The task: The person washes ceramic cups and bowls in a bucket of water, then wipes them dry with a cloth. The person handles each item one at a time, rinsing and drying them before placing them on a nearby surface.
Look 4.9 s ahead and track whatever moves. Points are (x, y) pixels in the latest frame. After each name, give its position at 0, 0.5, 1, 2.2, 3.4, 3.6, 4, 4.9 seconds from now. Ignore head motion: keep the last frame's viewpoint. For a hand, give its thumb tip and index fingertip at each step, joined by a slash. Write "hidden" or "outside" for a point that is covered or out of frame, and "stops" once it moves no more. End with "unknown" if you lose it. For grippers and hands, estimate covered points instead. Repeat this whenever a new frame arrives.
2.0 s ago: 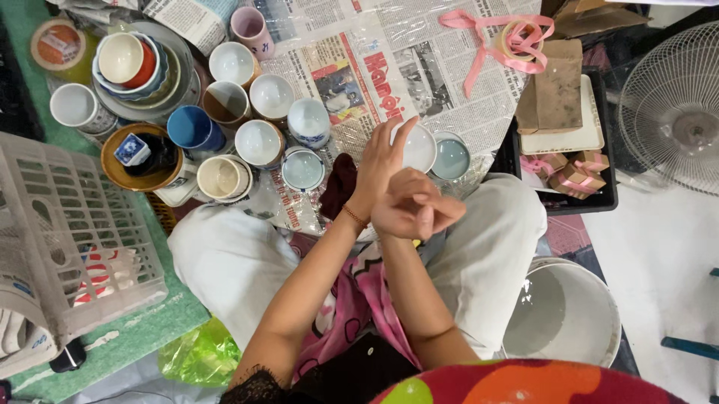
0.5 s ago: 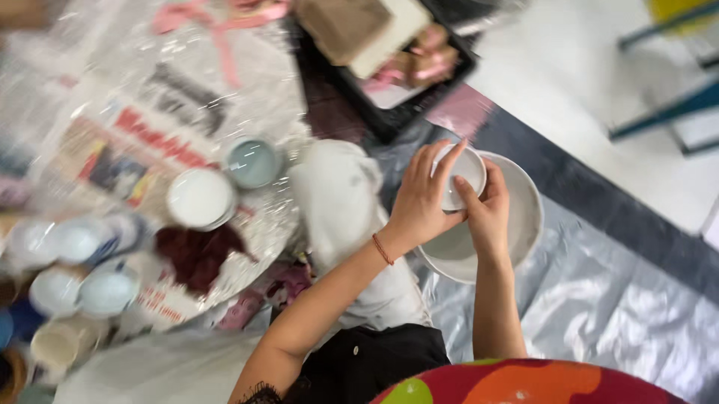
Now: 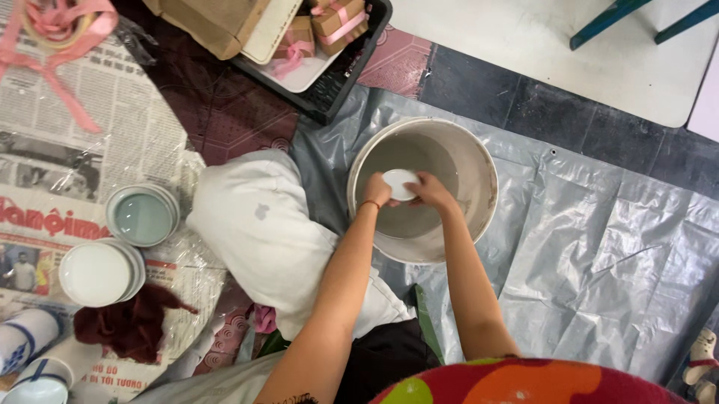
blue-patterned bowl with white inside: (400, 184) (382, 174) (384, 172) (387, 177) (387, 191) (386, 191) (387, 186) (385, 172)
left hand: (387, 186)/(392, 180) (372, 165)/(365, 165) (376, 165)/(378, 169) (382, 166)/(380, 168) (368, 178)/(367, 181) (371, 179)/(369, 181) (374, 176)/(370, 181) (383, 170)/(374, 170)
right hand: (406, 181)/(407, 179) (380, 192)/(379, 171) (385, 196)/(383, 169) (387, 188)/(390, 181) (386, 188)/(387, 181) (386, 187)/(389, 179) (387, 184)/(391, 187) (389, 184)/(389, 176)

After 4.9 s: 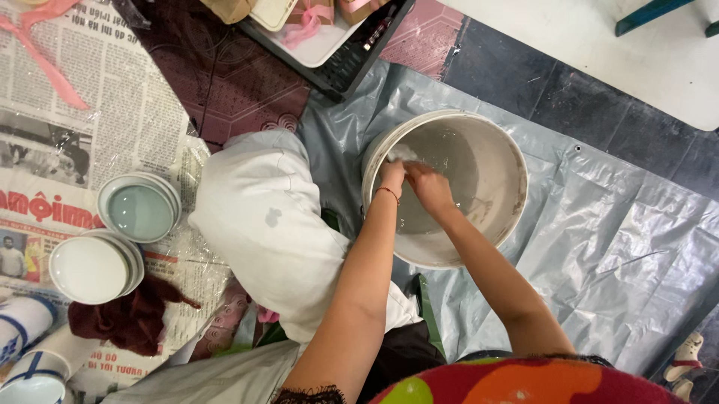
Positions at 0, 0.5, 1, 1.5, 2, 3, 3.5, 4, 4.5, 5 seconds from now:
blue-patterned bowl with white inside: (402, 157) (435, 168) (464, 173) (469, 238) (134, 394) outside (159, 339) (148, 335) (103, 375) (75, 400)
dark maroon cloth: (124, 315) (124, 315) (124, 315) (124, 315) (124, 315) (158, 401) (100, 379) (77, 353) (98, 352) (77, 366)
left hand: (401, 154)/(390, 152) (426, 147)/(427, 142) (479, 172)/(450, 168) (454, 218)/(454, 190) (95, 391)/(116, 337) outside/(66, 392) (128, 355)/(133, 317) (121, 354)/(121, 312) (106, 373)/(68, 359) (106, 397)/outside
right hand: (407, 175)/(408, 166) (446, 159)/(437, 166) (466, 192)/(471, 189) (435, 283)/(440, 297) outside outside/(156, 395) (125, 395)/(88, 390) (114, 365)/(60, 370) (129, 372)/(64, 340) (110, 375)/(50, 389)

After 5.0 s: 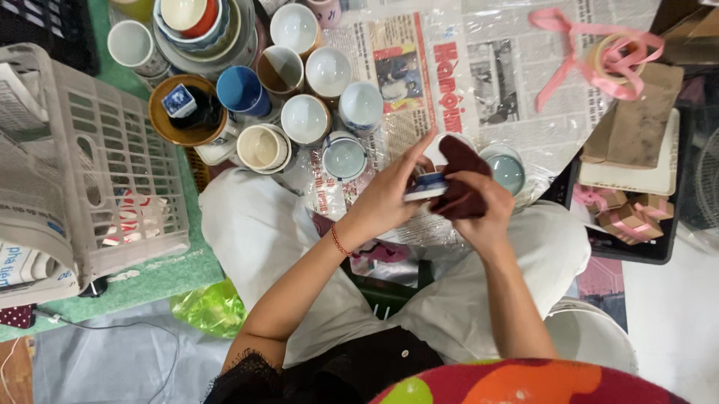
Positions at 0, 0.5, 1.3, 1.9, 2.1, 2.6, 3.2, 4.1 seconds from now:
blue-patterned bowl with white inside: (427, 186) (438, 188) (430, 120) (454, 117) (435, 127) (439, 131) (444, 136) hidden
dark maroon cloth: (461, 180) (450, 184) (457, 134) (428, 157) (443, 144) (434, 147) (473, 134) (429, 132)
left hand: (427, 204)/(435, 138) (417, 200)/(434, 168) (398, 100)/(438, 98) (419, 140)/(436, 144) (421, 140)/(419, 159) (436, 168)/(452, 153) (415, 146)/(432, 142) (406, 167)/(417, 146)
right hand: (442, 198)/(454, 174) (446, 215)/(458, 187) (426, 152)/(443, 125) (416, 150)/(438, 138) (455, 136)/(460, 116) (448, 145)/(455, 105) (517, 95)/(511, 80) (416, 153)/(454, 97)

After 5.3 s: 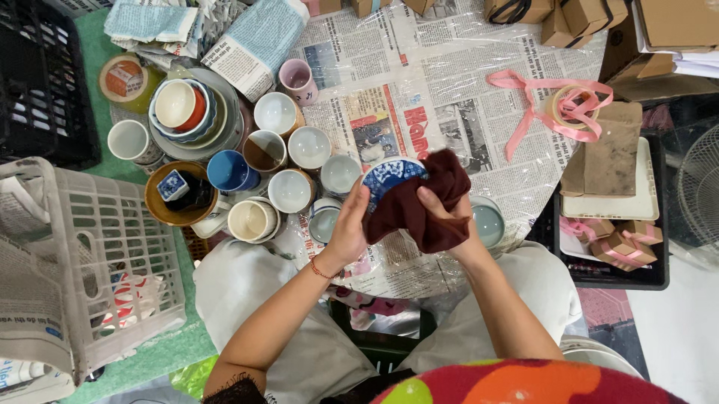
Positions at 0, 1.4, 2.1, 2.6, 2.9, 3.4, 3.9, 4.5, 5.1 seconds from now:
blue-patterned bowl with white inside: (395, 186) (384, 223) (424, 184) (404, 229) (407, 217) (410, 214) (412, 190) (405, 193) (416, 192)
dark maroon cloth: (425, 205) (418, 228) (455, 212) (426, 220) (447, 211) (454, 211) (444, 202) (435, 207) (457, 204)
left hand: (359, 185)/(380, 167) (397, 226)/(401, 194) (391, 199)/(401, 194) (396, 233)/(395, 220) (391, 220)/(391, 218) (392, 217)/(392, 218) (385, 193)/(393, 197) (374, 186)/(387, 167) (385, 199)/(398, 193)
right hand: (418, 191)/(425, 162) (409, 197)/(398, 197) (451, 194)/(456, 174) (405, 236)/(408, 204) (431, 209)/(428, 191) (430, 206)/(430, 192) (442, 170)/(430, 168) (432, 180)/(432, 163) (451, 177)/(449, 170)

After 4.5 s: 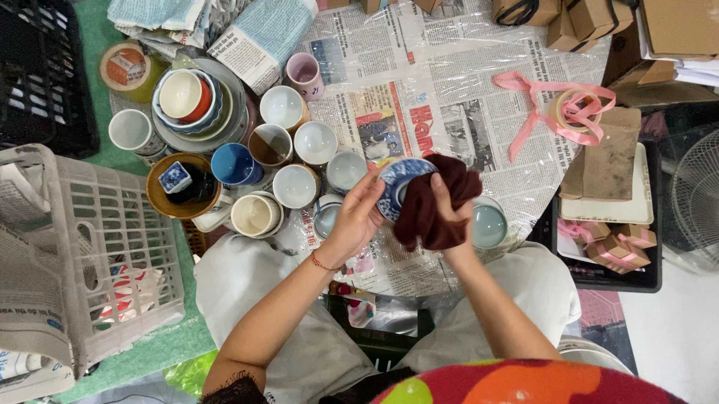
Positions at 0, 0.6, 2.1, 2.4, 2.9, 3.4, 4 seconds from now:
blue-patterned bowl with white inside: (407, 190) (417, 189) (398, 172) (420, 196) (408, 217) (439, 192) (396, 209)
dark maroon cloth: (437, 204) (458, 202) (451, 202) (475, 177) (435, 232) (500, 203) (424, 221)
left hand: (376, 183)/(389, 164) (387, 196)/(400, 190) (387, 197)/(386, 199) (388, 201)/(399, 193) (346, 187)/(377, 176) (365, 195)/(410, 181) (374, 218)/(404, 189)
right hand: (434, 177)/(434, 161) (453, 175)/(450, 167) (467, 208)/(489, 180) (509, 181)/(474, 166) (442, 185)/(419, 191) (453, 216)/(458, 181) (382, 235)/(403, 204)

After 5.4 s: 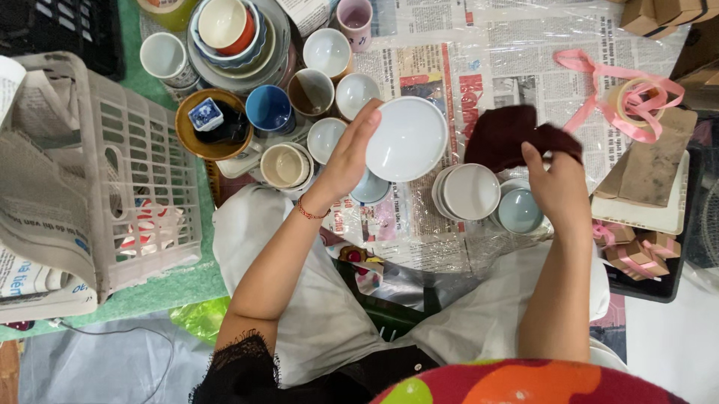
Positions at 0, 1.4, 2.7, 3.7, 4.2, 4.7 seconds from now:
blue-patterned bowl with white inside: (406, 139) (453, 123) (405, 78) (411, 79) stops
small white bowl: (471, 191) (471, 191) (471, 191) (470, 193) (500, 225) (625, 401)
left hand: (372, 115)/(389, 108) (368, 198)/(369, 145) (362, 73)/(385, 55) (448, 209)/(466, 181) (488, 218)/(487, 191) (630, 399)/(635, 383)
right hand: (526, 144)/(533, 148) (472, 129)/(472, 130) (419, 87)/(428, 78) (459, 229)/(478, 164) (485, 259)/(533, 192) outside/(661, 394)

